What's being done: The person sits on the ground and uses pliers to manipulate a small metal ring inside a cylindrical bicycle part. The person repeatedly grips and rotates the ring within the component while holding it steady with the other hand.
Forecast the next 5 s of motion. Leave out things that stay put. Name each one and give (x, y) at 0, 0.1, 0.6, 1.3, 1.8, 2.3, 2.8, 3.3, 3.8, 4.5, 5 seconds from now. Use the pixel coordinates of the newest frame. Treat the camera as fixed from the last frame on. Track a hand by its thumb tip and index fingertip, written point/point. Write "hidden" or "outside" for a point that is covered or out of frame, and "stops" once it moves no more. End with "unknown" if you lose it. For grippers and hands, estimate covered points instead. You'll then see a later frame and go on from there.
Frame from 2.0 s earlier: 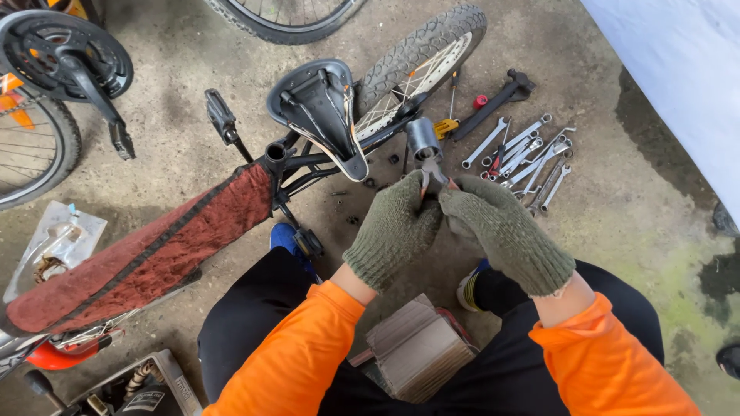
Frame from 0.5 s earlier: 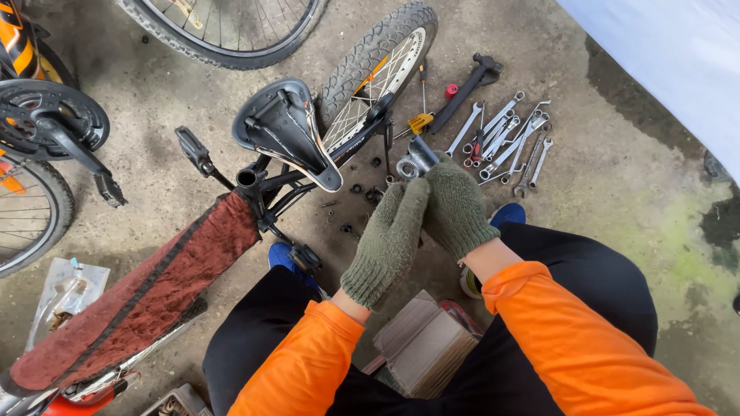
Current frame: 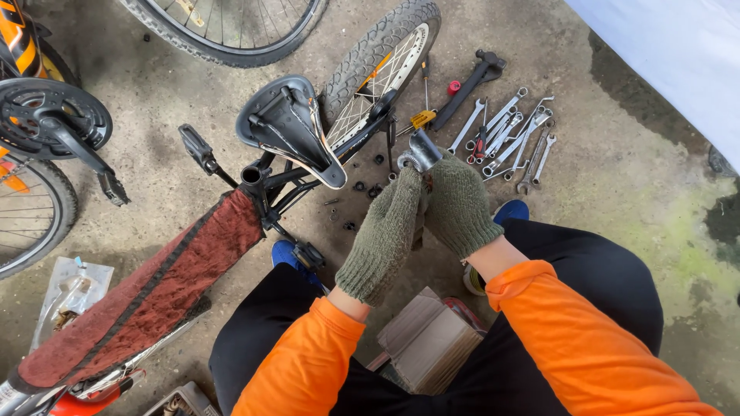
orange-handled pliers: (424, 185) (425, 185) (425, 186) (411, 187) (412, 188) (409, 191) (411, 186) (403, 201) (405, 204) (393, 197) (390, 197)
cylindrical metal seat clamp with ring: (421, 153) (424, 151) (426, 148) (404, 145) (405, 145) (404, 150) (397, 144) (386, 154) (387, 155) (369, 151) (368, 157)
left hand: (413, 177)/(432, 198) (412, 176)/(432, 198) (412, 173)/(423, 209) (388, 161)/(401, 215) (388, 162)/(391, 220) (384, 164)/(387, 221) (389, 171)/(381, 167) (390, 164)/(392, 131) (397, 167)/(387, 131) (363, 153)/(357, 126) (361, 152)/(355, 131)
right hand: (426, 169)/(422, 149) (424, 171)/(422, 147) (412, 180)/(418, 136) (406, 196)/(407, 126) (405, 203)/(406, 138) (415, 205)/(409, 138) (424, 196)/(412, 134) (418, 222)/(387, 156) (392, 216)/(387, 166) (384, 235)/(390, 192) (385, 230)/(394, 186)

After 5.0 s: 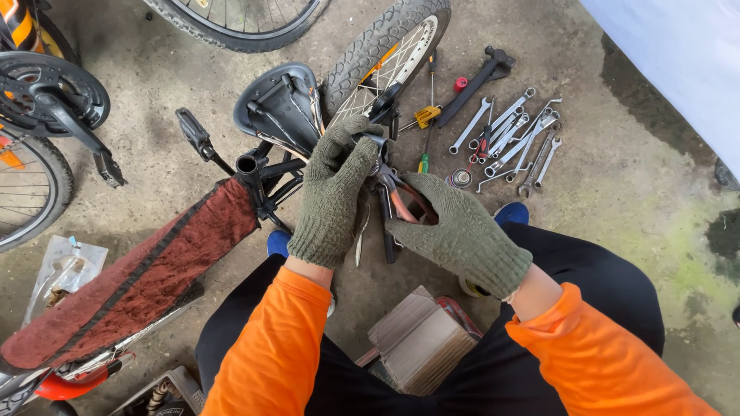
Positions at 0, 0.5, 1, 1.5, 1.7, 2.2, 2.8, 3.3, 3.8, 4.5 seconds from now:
orange-handled pliers: (397, 192) (397, 196) (400, 194) (405, 188) (408, 191) (411, 185) (420, 173) (435, 162) (445, 188) (434, 176)
cylindrical metal seat clamp with ring: (376, 150) (376, 152) (351, 149) (373, 164) (388, 169) (389, 170) (394, 178) (399, 156) (414, 182) (393, 164)
left hand: (369, 145)/(364, 123) (368, 144)/(363, 120) (344, 129)/(339, 117) (360, 139)/(370, 127) (384, 150)/(394, 138) (376, 150)/(384, 137) (381, 156)/(388, 147) (401, 179)/(393, 127) (404, 179)/(411, 157) (382, 195)/(398, 125)
right hand: (390, 226)/(401, 181) (394, 228)/(399, 182) (416, 226)/(414, 176) (403, 228)/(406, 184) (401, 227)/(404, 186) (433, 199)/(424, 165) (410, 178)/(415, 149) (463, 153)/(433, 149) (450, 174)/(437, 170) (456, 156)/(435, 148)

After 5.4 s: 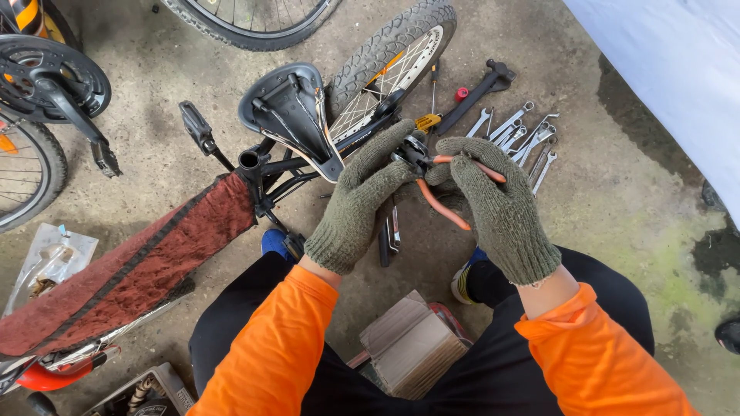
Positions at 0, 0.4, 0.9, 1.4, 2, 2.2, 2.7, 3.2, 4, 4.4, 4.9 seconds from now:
orange-handled pliers: (442, 176) (437, 185) (448, 189) (448, 172) (443, 177) (443, 178) (442, 193) (425, 188) (391, 189) (390, 195) (395, 187)
cylindrical metal seat clamp with ring: (410, 155) (405, 156) (429, 174) (422, 171) (419, 168) (419, 167) (417, 173) (407, 161) (402, 152) (402, 154) (392, 168)
left hand: (405, 167)/(404, 124) (422, 176)/(415, 126) (420, 176)/(429, 151) (405, 163)/(415, 152) (411, 179)/(428, 159) (412, 176)/(429, 162) (409, 198)/(422, 146) (421, 184)/(410, 136) (399, 154)/(387, 106) (395, 151)/(392, 113) (377, 133)/(396, 120)
right hand: (462, 166)/(443, 152) (443, 177)/(435, 153) (460, 160)/(453, 172) (469, 151)/(457, 173) (435, 166)/(444, 165) (432, 186)/(440, 165) (436, 170)/(455, 193) (431, 181)/(427, 179) (394, 206)/(394, 181) (400, 210)/(397, 182) (396, 209)/(397, 176)

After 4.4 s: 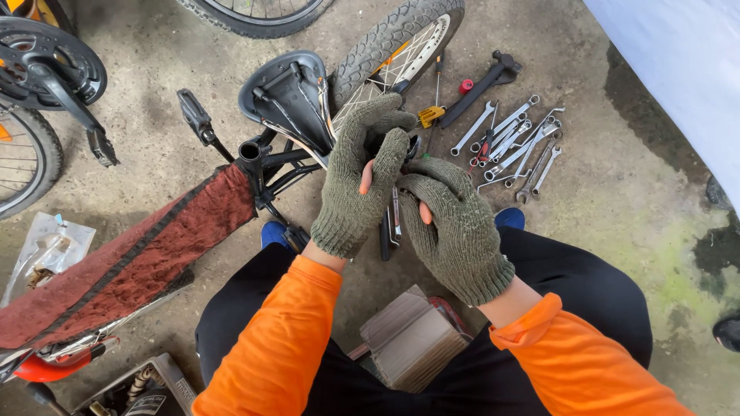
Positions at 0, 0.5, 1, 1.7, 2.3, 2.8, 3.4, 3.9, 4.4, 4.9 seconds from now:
orange-handled pliers: (395, 188) (400, 181) (404, 170) (403, 189) (449, 138) (435, 159) (421, 193) (423, 168) (418, 179) (420, 182)
cylindrical metal seat clamp with ring: (408, 147) (397, 161) hidden hidden (412, 160) (401, 157) (400, 160) (386, 139) (390, 139) (398, 146)
left hand: (401, 144)/(398, 104) (383, 124)/(402, 112) (377, 129)/(388, 129) (392, 112)/(400, 72) (407, 142)/(423, 126) (394, 135)/(413, 122) (410, 141)/(418, 131) (387, 117)/(393, 95) (398, 131)/(404, 108) (398, 144)/(407, 117)
right hand: (405, 204)/(403, 175) (400, 203)/(402, 169) (411, 184)/(405, 182) (437, 173)/(421, 172) (486, 148)/(475, 114) (462, 184)/(444, 134) (427, 189)/(401, 167) (422, 198)/(427, 147) (422, 215)/(422, 160) (406, 217)/(419, 171)

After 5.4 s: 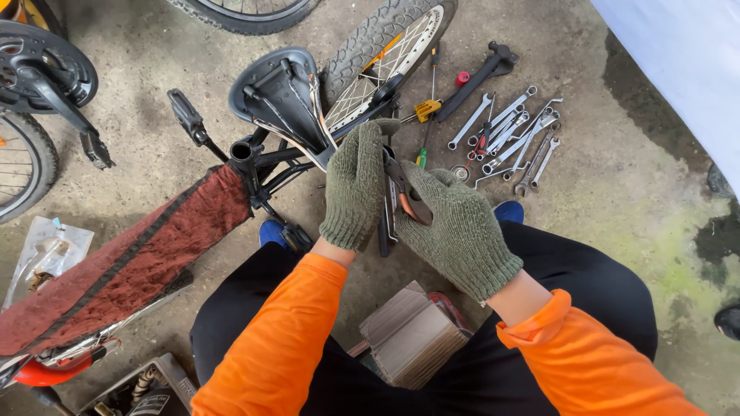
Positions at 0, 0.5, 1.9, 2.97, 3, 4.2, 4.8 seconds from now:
orange-handled pliers: (404, 190) (406, 189) (413, 189) (403, 192) (402, 192) (417, 207) (415, 194)
cylindrical metal seat clamp with ring: (387, 155) (391, 160) (394, 160) (391, 171) (390, 171) (402, 169) (409, 173)
left hand: (383, 136)/(393, 118) (386, 132)/(401, 123) (384, 122)/(399, 119) (374, 133)/(387, 122) (374, 132)/(388, 121) (433, 149)/(417, 135) (397, 141)/(403, 116)
right hand: (400, 220)/(407, 167) (406, 215)/(404, 172) (411, 213)/(410, 168) (399, 225)/(414, 209) (398, 226)/(412, 208) (409, 226)/(418, 204) (409, 222)/(417, 212)

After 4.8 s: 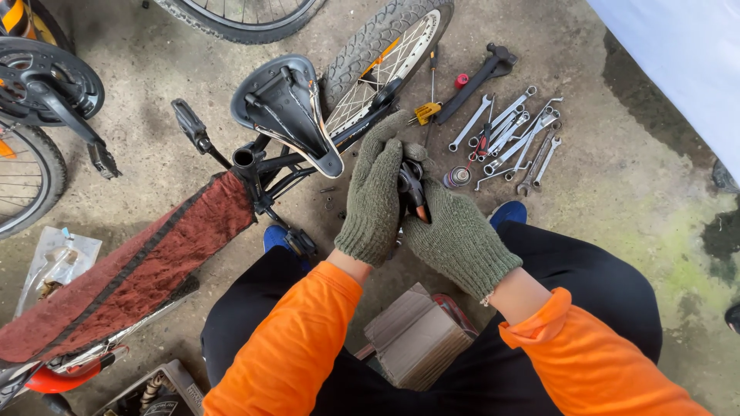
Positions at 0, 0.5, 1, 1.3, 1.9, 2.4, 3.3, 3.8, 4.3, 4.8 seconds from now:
orange-handled pliers: (415, 195) (415, 196) (429, 168) (438, 159) (404, 181) (400, 181) (404, 196) (405, 194) (403, 197) (439, 174)
cylindrical metal seat clamp with ring: (408, 174) (408, 177) (402, 161) (423, 156) (381, 145) (371, 140) (394, 162) (396, 167) (393, 170) (416, 151)
left hand: (396, 143)/(401, 118) (391, 153)/(395, 139) (430, 162)/(393, 103) (417, 162)/(407, 113) (365, 135)/(364, 100) (348, 128)/(359, 102) (387, 158)/(392, 125) (385, 140)/(382, 117) (381, 150)/(377, 124) (422, 161)/(418, 117)
right hand: (409, 223)/(418, 213) (414, 218)/(423, 211) (406, 190)/(420, 172) (414, 188)/(434, 164) (387, 202)/(403, 175) (398, 217)/(410, 173) (400, 220)/(402, 210) (400, 216)/(404, 191) (401, 211)/(409, 188) (434, 194)/(433, 179)

